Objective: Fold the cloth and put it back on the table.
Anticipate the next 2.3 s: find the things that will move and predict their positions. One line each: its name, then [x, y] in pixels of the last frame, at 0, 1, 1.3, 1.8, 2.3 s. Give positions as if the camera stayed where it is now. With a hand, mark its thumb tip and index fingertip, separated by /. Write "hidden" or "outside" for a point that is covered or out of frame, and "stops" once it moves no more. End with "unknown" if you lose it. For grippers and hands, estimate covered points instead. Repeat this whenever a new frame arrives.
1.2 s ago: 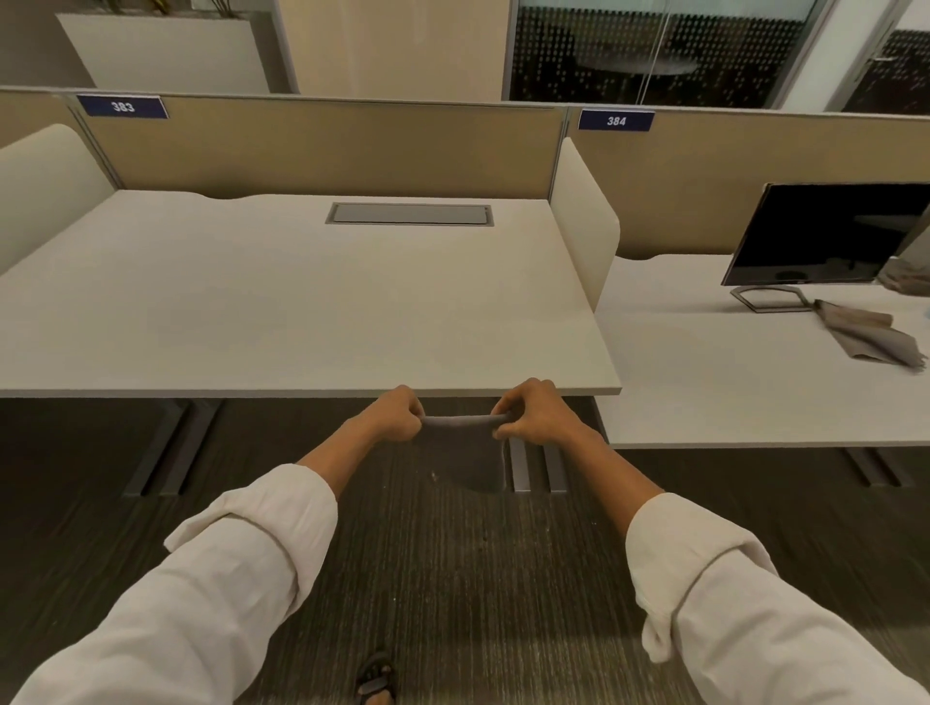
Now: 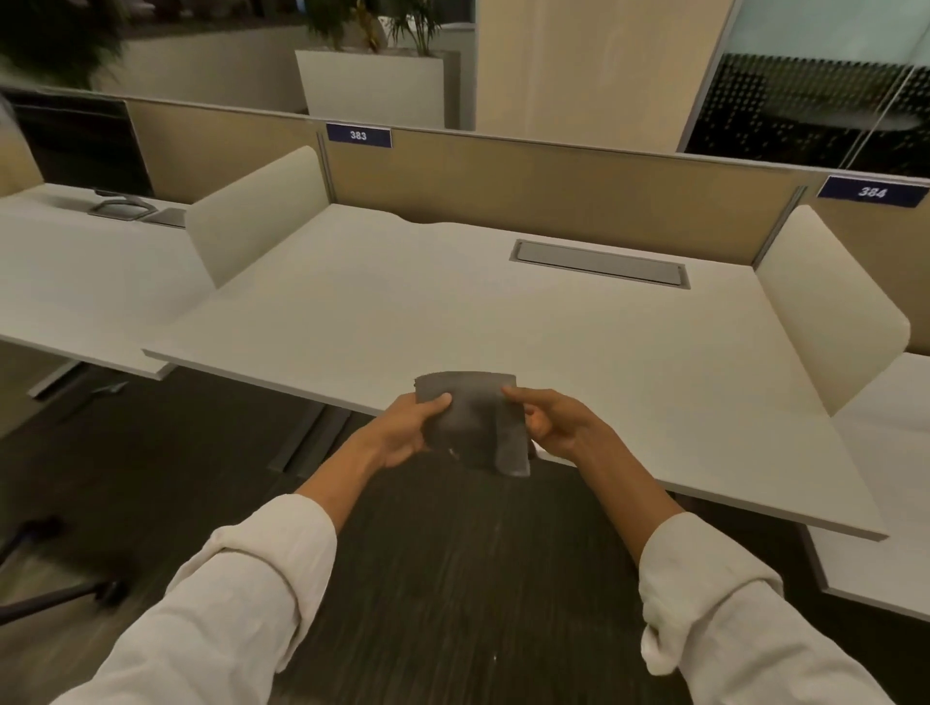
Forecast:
folded gray cloth: [472, 422] [274, 328] [250, 313] [229, 301] [225, 314]
left hand: [453, 398]/[460, 396] [251, 314]/[246, 323] [223, 314]/[229, 301] [196, 306]/[206, 294] [190, 324]/[196, 307]
right hand: [499, 395]/[493, 395] [292, 299]/[308, 292] [258, 292]/[285, 283] [236, 305]/[257, 291] [224, 325]/[250, 309]

